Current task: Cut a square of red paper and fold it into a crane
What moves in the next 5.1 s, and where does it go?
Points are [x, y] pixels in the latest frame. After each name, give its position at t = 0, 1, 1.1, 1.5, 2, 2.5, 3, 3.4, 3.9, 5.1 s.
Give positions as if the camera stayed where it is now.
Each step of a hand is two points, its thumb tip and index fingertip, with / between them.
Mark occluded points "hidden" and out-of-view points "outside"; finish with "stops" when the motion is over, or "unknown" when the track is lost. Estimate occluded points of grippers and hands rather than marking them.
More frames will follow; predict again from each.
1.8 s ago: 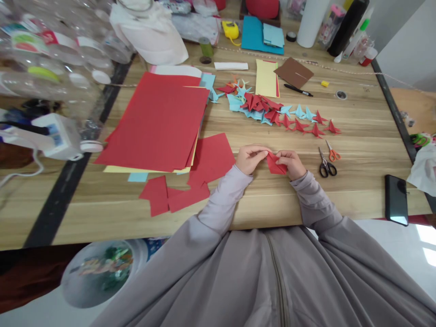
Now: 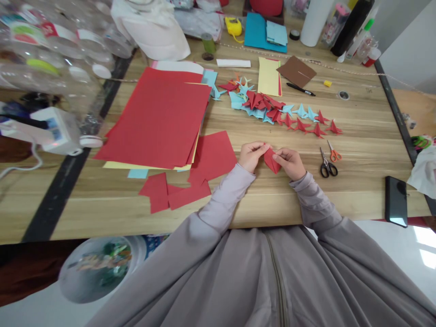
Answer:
small folded red paper: [271, 160] [270, 159] [270, 159] [271, 155] [272, 155] [270, 152] [272, 148] stops
left hand: [271, 145]/[271, 149] [267, 141]/[267, 148] [267, 141]/[267, 148] [276, 151]/[271, 153] [275, 150]/[270, 152] [271, 146]/[267, 147] [278, 153]/[273, 149] [268, 138]/[269, 152] [274, 146]/[271, 150] [273, 148]/[272, 147]
right hand: [272, 156]/[272, 160] [271, 158]/[273, 160] [272, 157]/[274, 160] [273, 155]/[274, 162] [269, 160]/[271, 163] [268, 167]/[272, 160] [270, 160]/[271, 157] [271, 159]/[272, 158] [272, 161]/[271, 154] [274, 156]/[278, 156]

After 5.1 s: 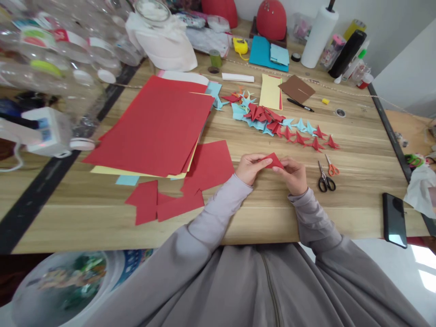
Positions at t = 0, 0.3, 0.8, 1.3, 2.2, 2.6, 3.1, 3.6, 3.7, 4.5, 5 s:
left hand: [272, 160]/[271, 159] [275, 166]/[273, 162] [275, 166]/[273, 169] [276, 166]/[272, 167] [278, 169]/[274, 163] [275, 167]/[273, 159] [275, 168]/[275, 160] [275, 163]/[271, 166] [274, 161]/[271, 162] [276, 170]/[277, 159] [276, 174]/[276, 155]
right hand: [273, 169]/[276, 168] [276, 167]/[279, 168] [276, 168]/[279, 172] [275, 167]/[277, 170] [274, 165]/[274, 166] [283, 158]/[277, 165] [279, 160]/[275, 170] [277, 162]/[278, 169] [277, 161]/[279, 170] [279, 160]/[279, 157] [281, 161]/[280, 156]

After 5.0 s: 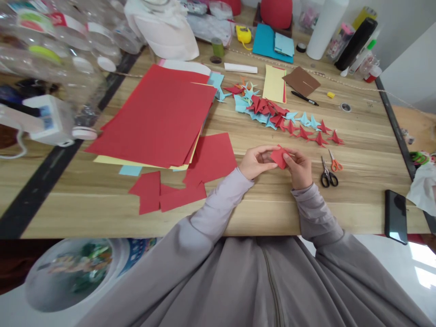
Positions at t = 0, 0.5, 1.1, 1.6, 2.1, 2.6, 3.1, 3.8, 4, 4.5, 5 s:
small folded red paper: [279, 157] [279, 158] [275, 158] [275, 159] [276, 160] [278, 160] [276, 163] [277, 163] [276, 165] [279, 163] [275, 166]
left hand: [279, 167]/[280, 149] [278, 168]/[280, 149] [277, 158]/[278, 150] [275, 157]/[276, 152] [275, 159]/[276, 155] [277, 160]/[276, 151] [274, 159]/[275, 156] [276, 158]/[275, 156] [276, 159]/[275, 158] [278, 155]/[276, 158] [280, 162]/[280, 155]
right hand: [284, 154]/[283, 150] [284, 155]/[283, 151] [284, 154]/[280, 150] [277, 164]/[281, 152] [281, 160]/[281, 157] [281, 159]/[284, 155] [278, 162]/[279, 158] [279, 162]/[280, 158] [280, 162]/[280, 161] [277, 160]/[278, 161] [272, 164]/[273, 165]

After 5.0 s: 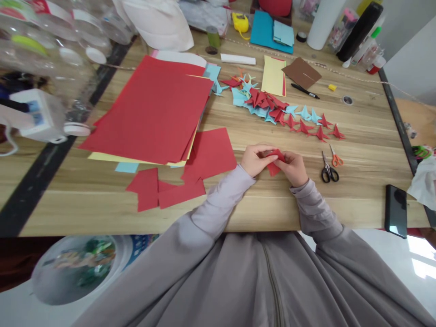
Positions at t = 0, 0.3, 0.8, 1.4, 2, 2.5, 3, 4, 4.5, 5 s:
small folded red paper: [275, 162] [274, 164] [282, 156] [283, 155] [283, 156] [283, 157] [282, 157] [281, 157] [281, 159] [277, 163]
left hand: [280, 157]/[279, 150] [279, 152]/[279, 154] [275, 147]/[276, 149] [279, 150]/[278, 151] [276, 148]/[276, 151] [278, 151]/[278, 151] [279, 153]/[277, 151] [279, 155]/[275, 153] [280, 156]/[277, 152] [283, 159]/[280, 154]
right hand: [272, 159]/[273, 161] [271, 163]/[273, 163] [278, 154]/[279, 153] [279, 154]/[278, 152] [278, 153]/[280, 153] [278, 153]/[279, 152] [278, 154]/[279, 155] [277, 154]/[277, 154] [277, 155]/[278, 154] [274, 159]/[275, 157]

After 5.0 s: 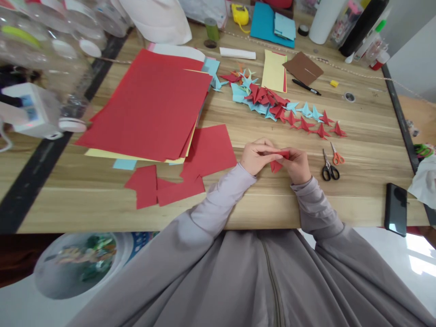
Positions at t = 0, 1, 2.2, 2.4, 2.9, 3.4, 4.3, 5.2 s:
left hand: [283, 156]/[281, 151] [284, 155]/[282, 152] [280, 149]/[276, 157] [276, 143]/[275, 154] [280, 148]/[278, 153] [280, 157]/[278, 152] [279, 155]/[278, 149] [281, 153]/[277, 150]
right hand: [274, 156]/[275, 155] [269, 160]/[270, 161] [266, 165]/[271, 167] [268, 163]/[272, 164] [268, 163]/[272, 165] [269, 161]/[273, 162] [272, 158]/[275, 157] [278, 152]/[281, 151]

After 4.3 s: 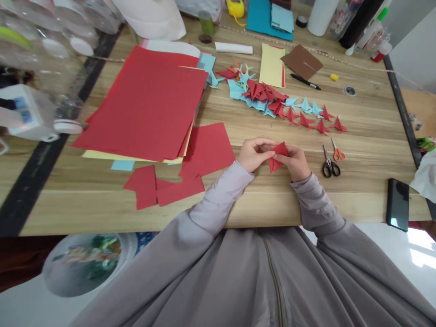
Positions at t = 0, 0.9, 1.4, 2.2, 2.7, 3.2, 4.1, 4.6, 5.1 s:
small folded red paper: [277, 157] [281, 153] [285, 149] [285, 150] [288, 149] [296, 143] [286, 150] [281, 154] [275, 143]
left hand: [279, 152]/[277, 146] [281, 150]/[276, 147] [283, 149]/[281, 150] [281, 152]/[279, 154] [283, 158]/[281, 151] [286, 163]/[284, 152] [284, 158]/[281, 153] [279, 148]/[276, 147] [272, 141]/[268, 139]
right hand: [272, 155]/[274, 154] [277, 149]/[280, 148] [282, 146]/[281, 143] [281, 146]/[281, 144] [284, 144]/[284, 142] [293, 139]/[293, 139] [282, 146]/[282, 146] [276, 150]/[276, 151] [285, 143]/[280, 147]

